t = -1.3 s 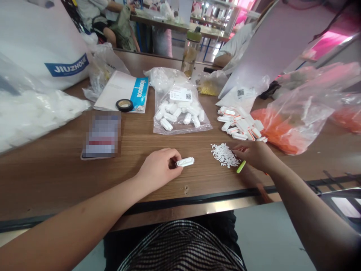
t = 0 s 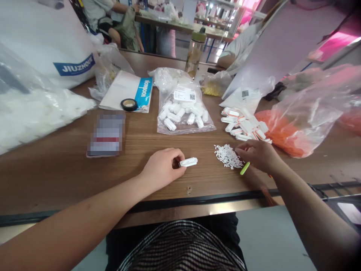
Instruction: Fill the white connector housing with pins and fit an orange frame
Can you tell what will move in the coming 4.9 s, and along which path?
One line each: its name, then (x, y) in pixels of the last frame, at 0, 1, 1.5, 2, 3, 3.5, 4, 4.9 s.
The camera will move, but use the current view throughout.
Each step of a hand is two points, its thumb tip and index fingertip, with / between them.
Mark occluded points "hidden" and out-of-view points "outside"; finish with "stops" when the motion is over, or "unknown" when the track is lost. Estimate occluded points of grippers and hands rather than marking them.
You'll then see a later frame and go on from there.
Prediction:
right hand: (236, 151)/(237, 152) (199, 161)/(197, 164) (198, 166)/(195, 167) (243, 156)/(241, 158) (238, 153)/(240, 157) (197, 160)/(198, 164) (201, 163)/(197, 163) (232, 143)/(230, 145)

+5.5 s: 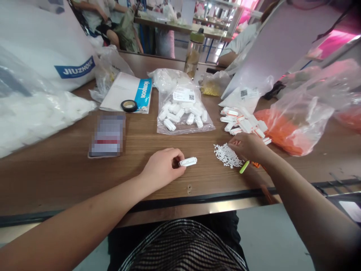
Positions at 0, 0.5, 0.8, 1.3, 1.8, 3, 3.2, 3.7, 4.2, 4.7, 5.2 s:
green-handled pick tool: (245, 166) (245, 166) (245, 166) (245, 166) (245, 166) (278, 157) (228, 142) (218, 151) (217, 151) (216, 151) (217, 157)
right hand: (231, 144)/(231, 147) (198, 161)/(198, 164) (197, 161)/(196, 163) (196, 166)/(193, 164) (196, 164)/(194, 162) (255, 155)/(251, 154) (218, 142)/(212, 146) (201, 140)/(203, 157) (200, 141)/(202, 157) (200, 141)/(201, 158) (200, 146)/(202, 162)

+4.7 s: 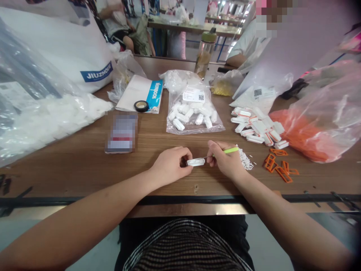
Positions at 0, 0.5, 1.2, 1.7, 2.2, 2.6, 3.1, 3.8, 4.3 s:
green-handled pick tool: (225, 152) (225, 158) (226, 156) (223, 155) (226, 157) (233, 153) (246, 148) (242, 146) (239, 146)
white and blue notebook: (140, 95) (140, 95) (140, 95) (140, 95) (140, 95) (140, 95) (140, 95) (140, 90) (148, 99)
left hand: (190, 167)/(190, 164) (191, 167)/(191, 164) (191, 166)/(191, 164) (191, 166)/(190, 164) (191, 166)/(191, 164) (191, 166)/(191, 163) (167, 128)/(170, 128) (154, 108)/(155, 110) (161, 119)/(162, 118)
right hand: (208, 142)/(209, 158) (208, 146)/(210, 163) (210, 144)/(209, 161) (207, 144)/(208, 161) (209, 144)/(208, 162) (221, 139)/(215, 157) (240, 131)/(226, 147) (235, 130)/(224, 146) (232, 131)/(222, 146)

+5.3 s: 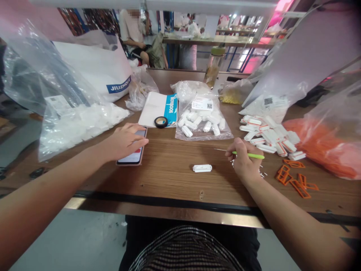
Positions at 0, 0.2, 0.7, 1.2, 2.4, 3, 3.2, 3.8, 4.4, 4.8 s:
green-handled pick tool: (245, 154) (246, 154) (245, 154) (247, 154) (243, 157) (232, 160) (231, 161) (228, 163) (230, 164) (232, 162)
black tape roll: (161, 122) (161, 122) (161, 122) (160, 129) stops
smartphone: (133, 149) (125, 149) (116, 150) stops
left hand: (146, 140)/(147, 144) (136, 140)/(138, 144) (152, 115)/(141, 110) (149, 125)/(145, 113) (200, 171)/(201, 167) (199, 170)/(199, 167) stops
right hand: (237, 139)/(229, 154) (237, 139)/(229, 154) (237, 139)/(229, 154) (238, 139)/(229, 154) (229, 141)/(222, 155) (213, 149)/(214, 165) (212, 150)/(213, 166) (210, 152)/(211, 168) (212, 152)/(211, 168) (213, 150)/(211, 166)

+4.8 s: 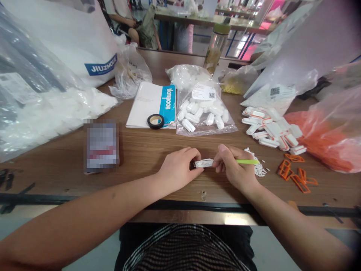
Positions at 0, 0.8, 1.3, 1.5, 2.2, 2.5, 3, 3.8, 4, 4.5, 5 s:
green-handled pick tool: (240, 161) (235, 163) (233, 162) (233, 160) (228, 150) (239, 156) (235, 157) (234, 159) (233, 158) (239, 158) (237, 157)
right hand: (219, 147)/(215, 164) (215, 149)/(213, 167) (211, 152)/(209, 154) (209, 155)/(214, 160) (213, 153)/(215, 164) (227, 141)/(223, 163) (224, 141)/(221, 163) (215, 150)/(211, 162) (212, 158)/(216, 165) (217, 152)/(223, 170) (216, 150)/(221, 170)

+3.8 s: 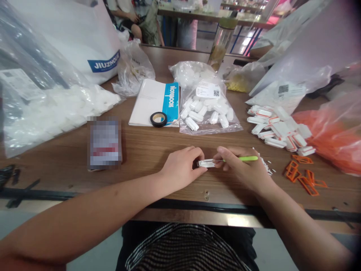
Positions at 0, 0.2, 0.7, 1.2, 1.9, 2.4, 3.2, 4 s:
right hand: (220, 150)/(216, 161) (217, 158)/(220, 165) (222, 152)/(227, 171) (221, 150)/(226, 170) (219, 152)/(224, 172) (221, 151)/(227, 172) (221, 151)/(225, 172) (218, 154)/(224, 174)

